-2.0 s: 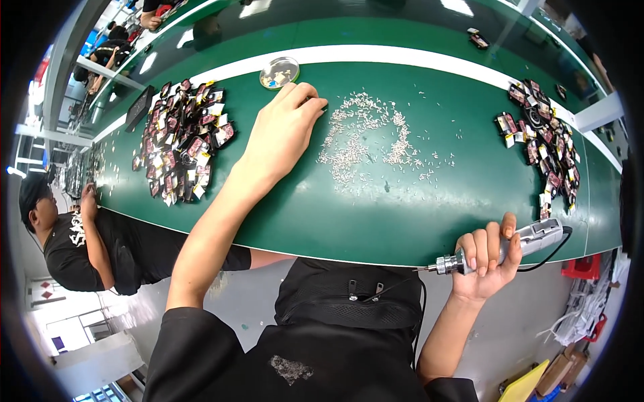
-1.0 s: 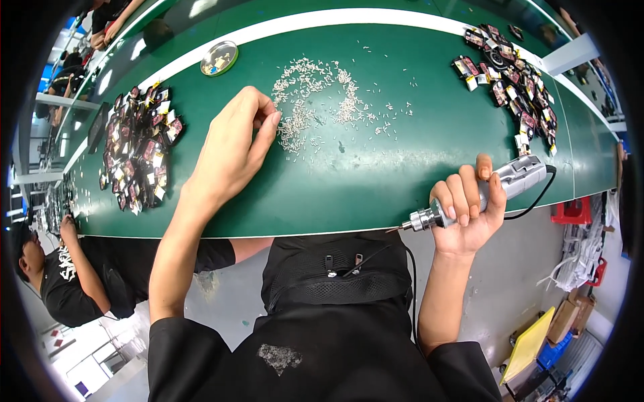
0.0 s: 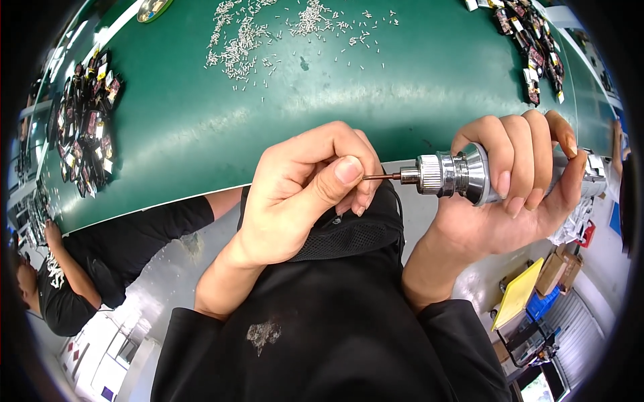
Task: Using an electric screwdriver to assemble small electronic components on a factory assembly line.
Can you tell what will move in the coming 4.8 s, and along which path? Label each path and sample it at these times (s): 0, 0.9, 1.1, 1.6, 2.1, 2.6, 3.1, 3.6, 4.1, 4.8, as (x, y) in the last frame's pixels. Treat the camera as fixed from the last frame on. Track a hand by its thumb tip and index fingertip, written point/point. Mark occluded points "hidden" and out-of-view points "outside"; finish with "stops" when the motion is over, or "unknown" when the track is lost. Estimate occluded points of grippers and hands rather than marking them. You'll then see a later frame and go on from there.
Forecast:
silver electric screwdriver: (503, 174) (505, 133) (504, 133) (502, 124) (494, 175) (468, 178) (548, 170) (530, 126) (539, 112) (508, 119)
small black electronic module with yellow tab: hidden hidden hidden hidden (443, 102) (438, 122) (432, 133) (427, 137) (430, 127) (25, 145)
left hand: (356, 163)/(359, 186) outside outside outside (392, 131)/(430, 93) (394, 140)/(421, 116) (383, 145)/(417, 117) (383, 149)/(413, 118) (383, 146)/(416, 112) (64, 126)/(54, 117)
right hand: (586, 161)/(572, 153) (516, 110)/(505, 111) (507, 114)/(495, 116) (497, 109)/(487, 107) (488, 170)/(479, 169) (440, 161)/(434, 159) (603, 175)/(578, 159) (588, 116)/(561, 105) (568, 103)/(543, 98) (530, 98)/(513, 96)

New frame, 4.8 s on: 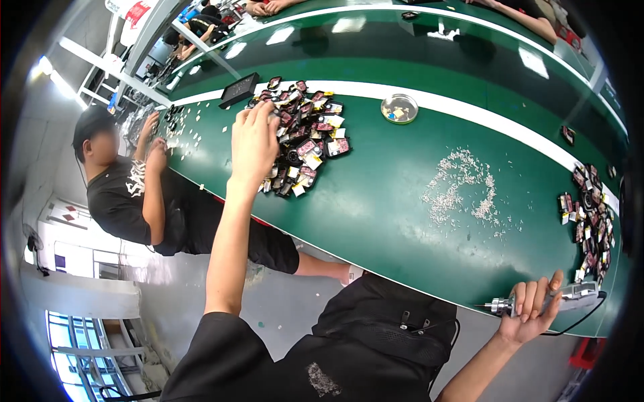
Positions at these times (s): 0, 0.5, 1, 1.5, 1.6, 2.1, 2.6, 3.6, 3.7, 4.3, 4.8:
silver electric screwdriver: (545, 300) (537, 302) (537, 302) (533, 306) (533, 315) (528, 321) (526, 316) (523, 315) (526, 315) (536, 306) (540, 303)
small black electronic module with yellow tab: (569, 135) (569, 135) (569, 135) (569, 135) (569, 135) (569, 135) (569, 135) (569, 135) (569, 135) (569, 135) (519, 99)
left hand: (277, 121)/(273, 105) (438, 151)/(443, 143) (433, 161)/(429, 158) (444, 246)/(441, 251) (453, 261)/(446, 275) (461, 281)/(450, 292) (462, 282)/(455, 299) (463, 288)/(452, 297) (467, 287)/(457, 300) (479, 159)/(459, 166) (506, 105)/(504, 87)
right hand: (562, 290)/(554, 287) (551, 291)/(544, 290) (550, 291)/(544, 291) (561, 293)/(555, 290) (569, 305)/(563, 302) (570, 314)/(564, 312) (566, 308)/(559, 304) (561, 314)/(554, 307) (564, 307)/(558, 301) (549, 294)/(546, 292) (546, 293)/(539, 293)

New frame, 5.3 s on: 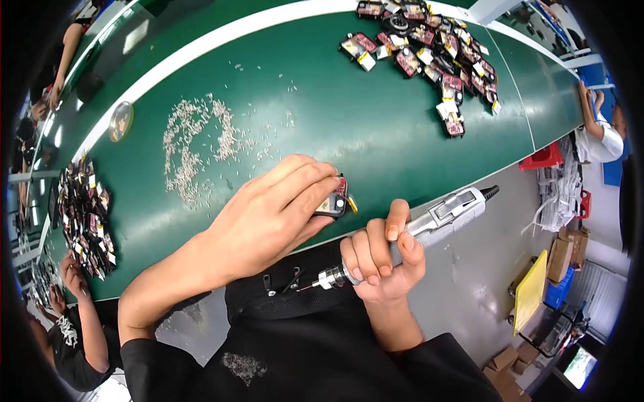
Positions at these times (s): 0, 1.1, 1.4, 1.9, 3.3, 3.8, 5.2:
silver electric screwdriver: (408, 237) (446, 239) (427, 196) (411, 190) (367, 184) (380, 186) (370, 190)
small black electronic module with yellow tab: (333, 197) (345, 219) (342, 217) (343, 220) (57, 216) hidden hidden
left hand: (319, 219)/(338, 184) (324, 241)/(336, 211) (320, 238)/(332, 209) (323, 236)/(334, 211) (74, 209)/(64, 196) (69, 229)/(64, 222) (171, 124)/(174, 113)
right hand: (410, 233)/(396, 237) (517, 241)/(479, 230) (504, 174)/(451, 171) (480, 153)/(427, 161) (375, 163)/(366, 165) (379, 162)/(376, 168) (380, 167)/(367, 174)

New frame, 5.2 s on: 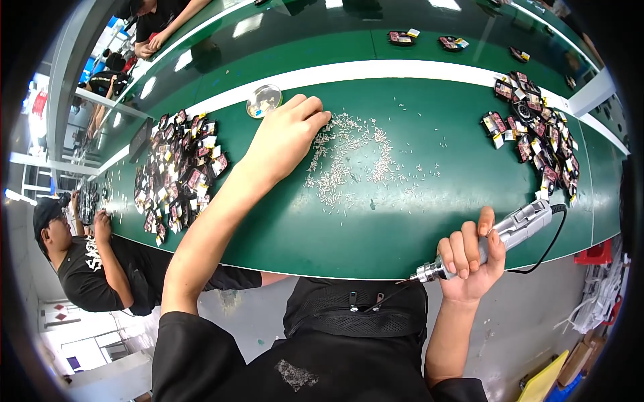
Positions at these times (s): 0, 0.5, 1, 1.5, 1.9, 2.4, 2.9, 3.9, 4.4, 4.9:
silver electric screwdriver: (485, 244) (485, 246) (468, 277) (465, 278) (473, 267) (487, 256) (490, 252) (445, 295) (496, 276) (475, 257)
small black electronic module with yellow tab: (402, 37) (402, 37) (402, 37) (402, 37) (402, 37) (402, 37) (351, 33) (409, 259) (408, 262) (409, 264)
left hand: (320, 125)/(326, 116) (312, 163)/(308, 164) (361, 264)/(367, 273) (372, 270)/(374, 277) (384, 268)/(381, 269) (369, 67)/(358, 71) (348, 44)/(340, 29) (388, 266)/(407, 248) (383, 272)/(404, 251) (387, 272)/(404, 253)
right hand: (497, 229)/(487, 231) (496, 228)/(487, 230) (526, 255)/(510, 253) (522, 259)/(505, 257) (523, 246)/(506, 243) (498, 237)/(489, 239) (493, 239)/(486, 240) (425, 288)/(422, 284) (555, 278)/(529, 263) (526, 242)/(489, 245)

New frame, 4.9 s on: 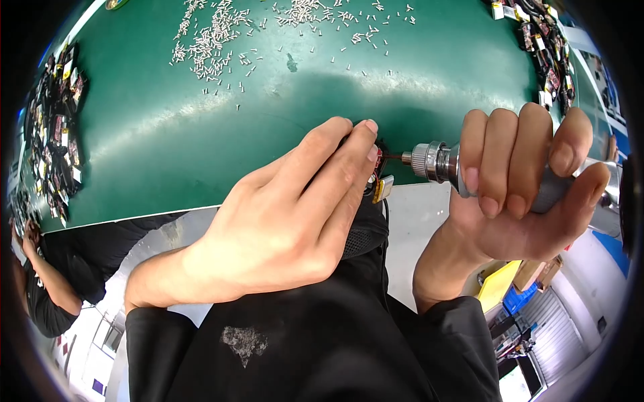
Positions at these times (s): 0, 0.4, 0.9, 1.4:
silver electric screwdriver: (523, 176) (555, 167) (513, 171) (495, 164)
small black electronic module with yellow tab: (375, 169) (363, 166) hidden hidden
right hand: (610, 183)/(566, 166) (583, 162)/(535, 127) (548, 156)/(527, 136) (517, 139)/(494, 134)

